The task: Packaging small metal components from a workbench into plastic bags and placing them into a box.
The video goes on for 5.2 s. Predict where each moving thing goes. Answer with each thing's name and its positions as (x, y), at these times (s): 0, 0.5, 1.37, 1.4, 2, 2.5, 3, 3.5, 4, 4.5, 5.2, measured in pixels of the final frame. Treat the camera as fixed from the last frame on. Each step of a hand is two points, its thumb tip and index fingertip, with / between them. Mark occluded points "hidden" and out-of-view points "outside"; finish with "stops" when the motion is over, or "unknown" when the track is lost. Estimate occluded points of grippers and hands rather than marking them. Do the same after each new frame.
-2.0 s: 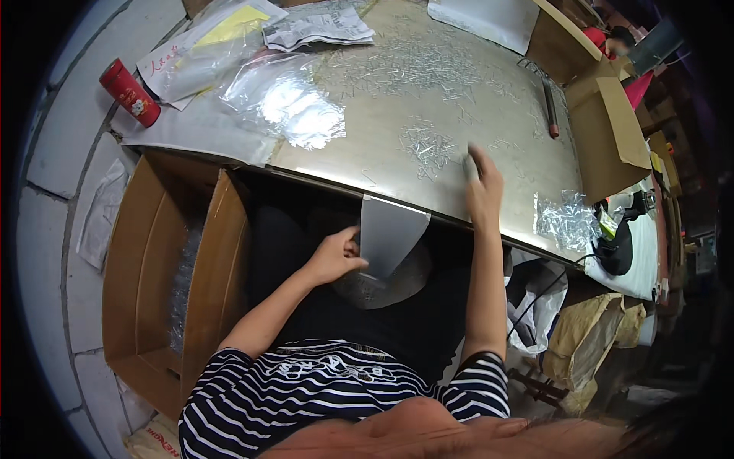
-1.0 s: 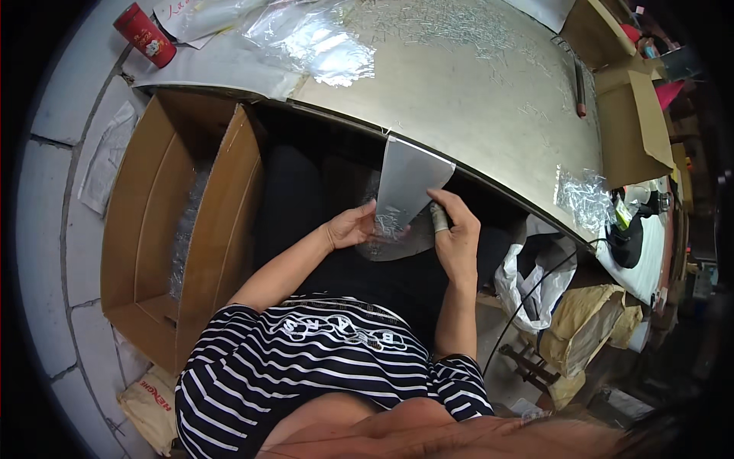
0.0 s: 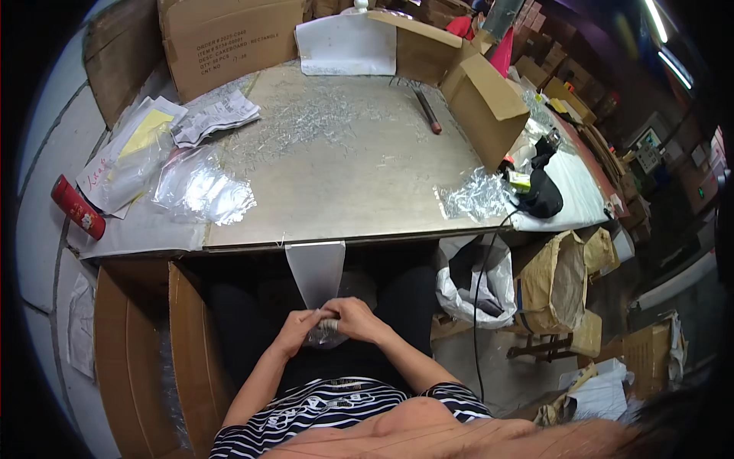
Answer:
small clear plastic bag: (323, 333) (463, 203) hidden hidden hidden hidden hidden hidden hidden hidden hidden
small clear plastic bag: hidden hidden hidden hidden hidden hidden (252, 200) (288, 198) (307, 286) (322, 326) (318, 311)
small clear plastic bag: hidden hidden hidden hidden (252, 218) (247, 221) (253, 234) (243, 273) (286, 315) hidden hidden
bunch of small metal pins: hidden hidden (310, 124) (309, 129) (329, 181) stops
left hand: (319, 313)/(331, 316) (291, 301)/(303, 299) (223, 205)/(219, 205) (221, 205)/(218, 205) (240, 232)/(240, 231) (246, 235)/(243, 225) (258, 249)/(253, 235) (229, 273)/(233, 281) (280, 291)/(278, 264) (316, 317)/(319, 315) (309, 296)/(304, 288)
right hand: (325, 319)/(322, 309) (458, 211)/(465, 204) (302, 142)/(302, 128) (302, 147)/(301, 131) (297, 214)/(292, 193) (286, 184)/(281, 180) (262, 189)/(270, 184) (300, 180)/(299, 187) (333, 276)/(337, 281) (325, 321)/(322, 314) (344, 188)/(344, 171)

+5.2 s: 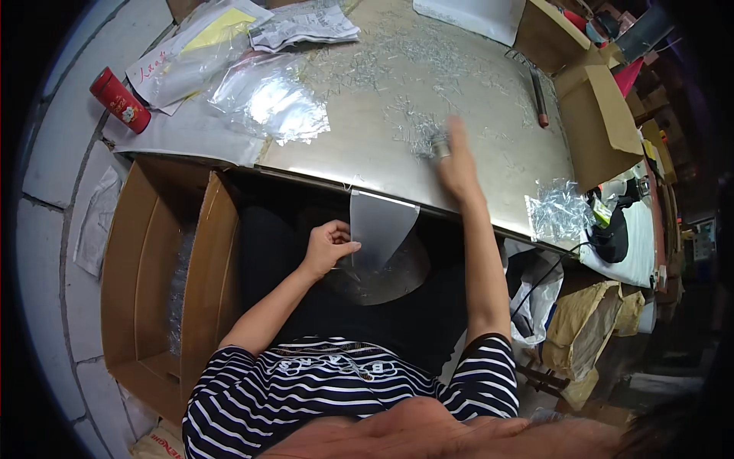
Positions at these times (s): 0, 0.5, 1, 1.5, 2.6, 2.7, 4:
small clear plastic bag: (360, 266) (357, 274) (368, 277) (356, 294) (372, 271) (374, 271) (529, 210)
bunch of small metal pins: (423, 135) (386, 177) (366, 269) hidden hidden hidden hidden
left hand: (357, 248)/(354, 237) (332, 234)/(358, 260) (361, 281)/(376, 265) (367, 291)/(370, 273) (370, 282)/(372, 278) (368, 282)/(370, 279) (368, 316)/(373, 317)
right hand: (436, 148)/(440, 129) (396, 205)/(400, 174) (408, 267)/(401, 246) (371, 287)/(358, 271) (377, 255)/(378, 255) (380, 253)/(380, 253) (524, 191)/(519, 184)

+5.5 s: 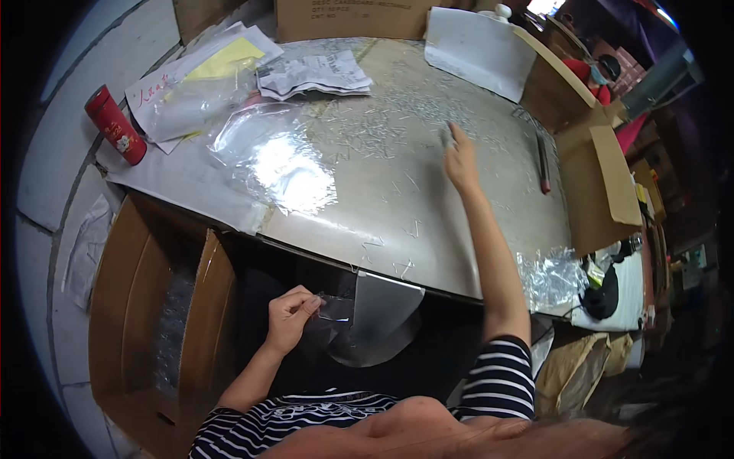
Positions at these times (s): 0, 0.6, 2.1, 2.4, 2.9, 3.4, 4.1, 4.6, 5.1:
small clear plastic bag: (330, 313) (370, 309) (351, 346) (362, 350) (354, 359) (362, 354) (368, 337) (413, 324) (503, 271)
small clear plastic bag: hidden hidden hidden hidden hidden hidden hidden (361, 369) (338, 337)
bunch of small metal pins: (440, 124) (411, 233) (377, 315) (368, 338) hidden hidden hidden hidden hidden
left hand: (317, 299)/(321, 306) (357, 299)/(360, 306) (328, 295)/(352, 324) (365, 349)/(373, 330) (362, 351)/(367, 335) (364, 340)/(371, 347) (378, 352)/(380, 343) (363, 359)/(360, 361) (339, 331)/(339, 338)
right hand: (447, 148)/(446, 126) (416, 239)/(414, 215) (410, 310)/(403, 290) (403, 334)/(398, 318) (373, 348)/(362, 332) (383, 340)/(381, 324) (387, 330)/(386, 326) (436, 310)/(432, 309) (514, 270)/(512, 267)

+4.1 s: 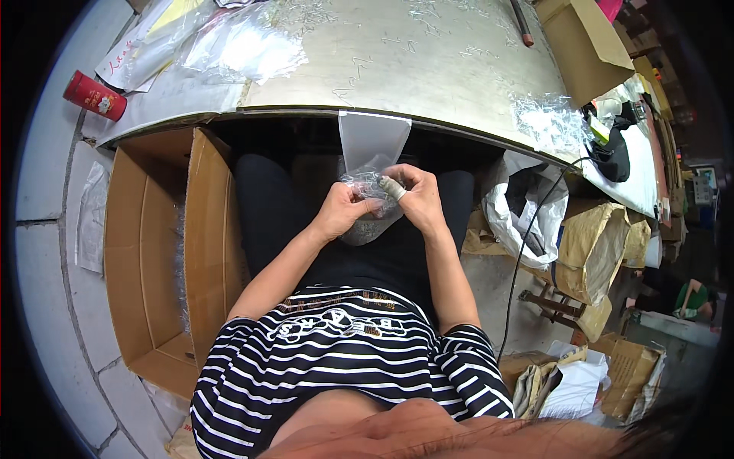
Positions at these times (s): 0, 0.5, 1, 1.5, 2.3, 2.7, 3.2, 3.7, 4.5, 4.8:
small clear plastic bag: (368, 189) (410, 162) (499, 111) hidden hidden hidden hidden hidden hidden hidden
small clear plastic bag: hidden (368, 231) (339, 200) (324, 175) (354, 187) (362, 213) (354, 206) (360, 205) (357, 207) (364, 207)
bunch of small metal pins: hidden hidden hidden hidden (402, 56) (402, 56) (402, 56) (402, 56) (359, 115) (365, 190)
left hand: (381, 205)/(383, 197) (368, 218)/(366, 222) (339, 193)/(340, 201) (326, 157)/(324, 168) (349, 165)/(353, 165) (362, 197)/(359, 196) (353, 188)/(350, 168) (351, 183)/(354, 173) (311, 169)/(338, 190) (363, 196)/(373, 189)
right hand: (385, 178)/(385, 175) (431, 143)/(427, 144) (510, 110)/(508, 107) (461, 55)/(467, 49) (405, 113)/(404, 100) (369, 204)/(368, 200) (473, 43)/(472, 40) (424, 18)/(441, 9) (360, 110)/(356, 83) (349, 63)/(350, 40)

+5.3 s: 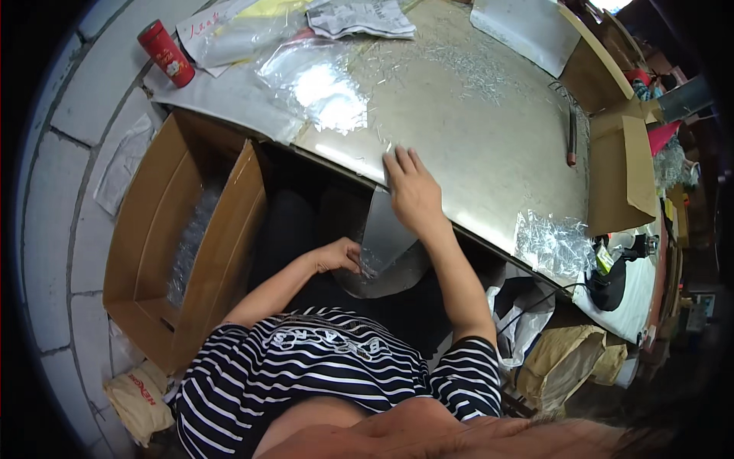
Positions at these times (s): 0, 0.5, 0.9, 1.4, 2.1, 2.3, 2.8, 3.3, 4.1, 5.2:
small clear plastic bag: (366, 270) (369, 273) (362, 280) (370, 270) (356, 237) (347, 228) (328, 225) (424, 171) (391, 237) (519, 226)
left hand: (358, 272)/(369, 263) (364, 276)/(379, 259) (366, 277)/(375, 264) (379, 245)/(390, 257) (352, 234)/(357, 225) (347, 234)/(354, 219) (320, 215)/(327, 208) (298, 216)/(317, 220) (383, 228)/(387, 220) (512, 243)/(518, 207)
right hand: (396, 178)/(389, 155) (400, 265)/(389, 244) (379, 271)/(369, 256) (388, 263)/(389, 249) (375, 219)/(377, 215) (354, 213)/(354, 208) (326, 210)/(329, 204) (448, 177)/(446, 172) (402, 222)/(403, 219) (585, 246)/(586, 256)

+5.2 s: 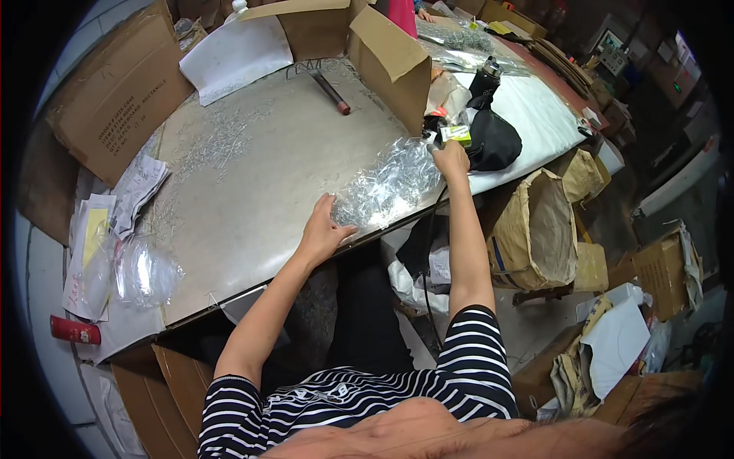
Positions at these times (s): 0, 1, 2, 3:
stack of filled clear bags: (392, 182) (363, 194) (333, 182) (218, 221)
left hand: (354, 229)/(333, 199) (366, 212)/(340, 181) (357, 210)/(328, 178) outside/(166, 453)
right hand: (435, 148)/(448, 151) (375, 168)/(382, 160) (342, 198)/(348, 173) (220, 241)/(221, 202)

